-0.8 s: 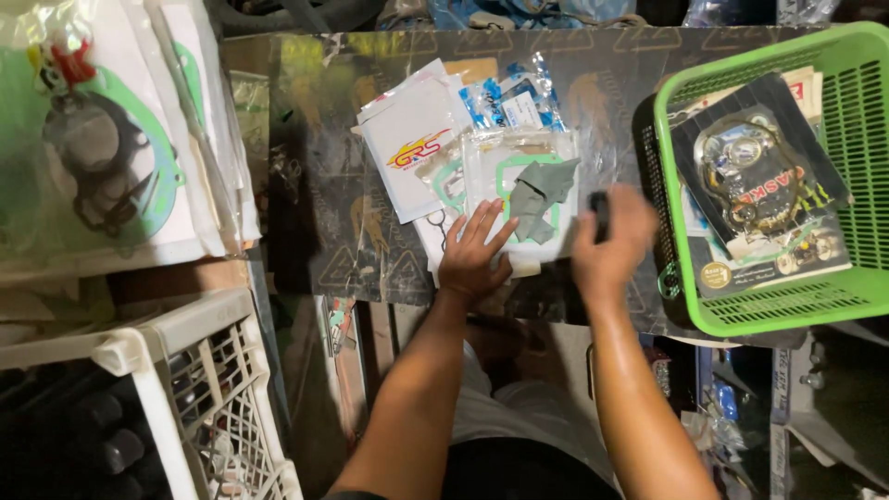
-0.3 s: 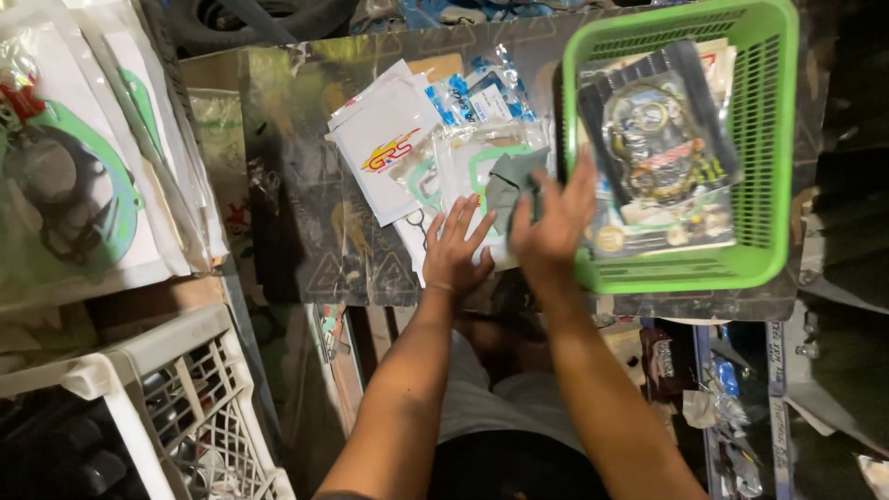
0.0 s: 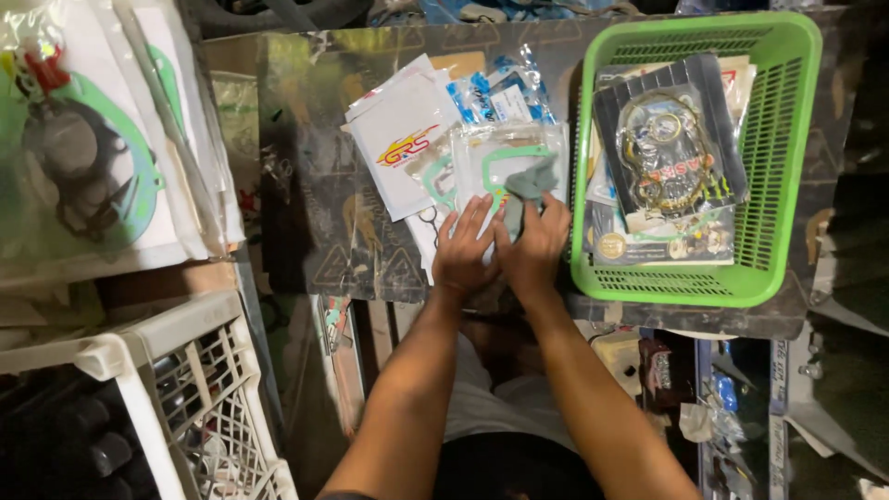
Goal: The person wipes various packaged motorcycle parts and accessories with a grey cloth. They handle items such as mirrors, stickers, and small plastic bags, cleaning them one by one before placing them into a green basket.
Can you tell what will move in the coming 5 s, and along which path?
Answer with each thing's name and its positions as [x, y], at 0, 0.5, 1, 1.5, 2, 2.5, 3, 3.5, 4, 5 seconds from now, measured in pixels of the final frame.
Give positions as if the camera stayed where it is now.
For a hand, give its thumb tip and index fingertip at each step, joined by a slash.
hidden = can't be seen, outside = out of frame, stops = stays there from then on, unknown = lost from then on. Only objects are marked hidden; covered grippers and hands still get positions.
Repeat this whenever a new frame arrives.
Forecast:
grey cloth: [528, 189] [541, 180] [536, 187] [530, 172] [564, 146] [489, 226] [470, 220] [493, 181] [520, 178] [503, 132]
pale green gasket: [514, 174] [514, 174] [514, 174] [514, 174] [511, 127] [439, 183] [437, 183] [480, 169] [486, 160] hidden
left hand: [501, 245]/[506, 210] [500, 244]/[496, 205] [498, 248]/[492, 210] [495, 246]/[491, 202] [497, 247]/[490, 202] [484, 246]/[478, 218] [508, 248]/[491, 229] [491, 243]/[483, 203] [492, 245]/[494, 209] [494, 249]/[490, 210]
right hand: [497, 220]/[518, 196] [505, 218]/[536, 188] [513, 213]/[537, 186] [508, 221]/[529, 185] [545, 203]/[531, 188] [520, 232]/[511, 224] [465, 201]/[483, 191] [522, 185]/[525, 157] [498, 186]/[494, 175] [476, 172]/[474, 133]

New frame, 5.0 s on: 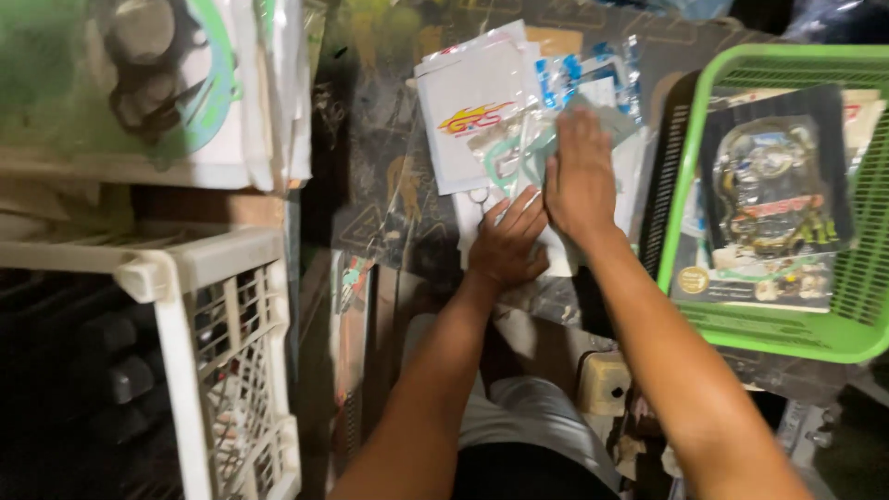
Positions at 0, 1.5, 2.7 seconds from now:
grey cloth: [586, 128] [697, 247] [614, 147]
pale green gasket: hidden [693, 174] [763, 137]
left hand: [544, 248]/[552, 207] [637, 148]/[645, 147] [529, 217]/[534, 173]
right hand: [549, 164]/[558, 121] [719, 248]/[761, 223] [582, 167]/[616, 124]

